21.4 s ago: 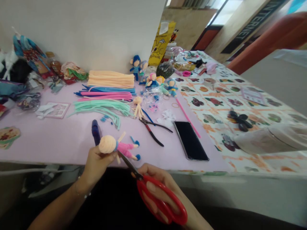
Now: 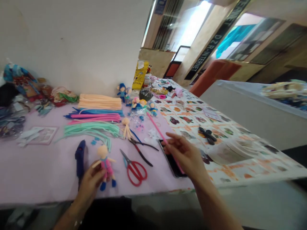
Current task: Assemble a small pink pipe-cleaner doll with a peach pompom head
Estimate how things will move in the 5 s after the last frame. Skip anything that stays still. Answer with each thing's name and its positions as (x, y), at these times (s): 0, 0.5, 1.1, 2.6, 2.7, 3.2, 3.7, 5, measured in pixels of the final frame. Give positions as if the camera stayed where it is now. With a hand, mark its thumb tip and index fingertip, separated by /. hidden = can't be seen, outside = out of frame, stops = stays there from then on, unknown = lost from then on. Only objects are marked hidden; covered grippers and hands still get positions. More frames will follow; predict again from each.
pink pipe-cleaner doll with peach head: (106, 165) (100, 164) (101, 167) (98, 162) (97, 163) (110, 171) (118, 188) (108, 177)
single pink pipe cleaner: (166, 142) (124, 176) (119, 175) (120, 174) (124, 172) (140, 165) (142, 171) (128, 181)
left hand: (107, 167)/(107, 163) (101, 174)/(101, 160) (102, 175)/(103, 163) (89, 163)/(94, 163) (91, 162)/(92, 163) (96, 184)/(102, 176) (117, 195)/(118, 181) (110, 180)/(108, 172)
right hand: (164, 141)/(162, 133) (130, 176)/(124, 179) (122, 174)/(120, 182) (121, 174)/(119, 179) (115, 177)/(116, 175) (124, 168)/(122, 169) (127, 170)/(124, 176) (121, 177)/(121, 185)

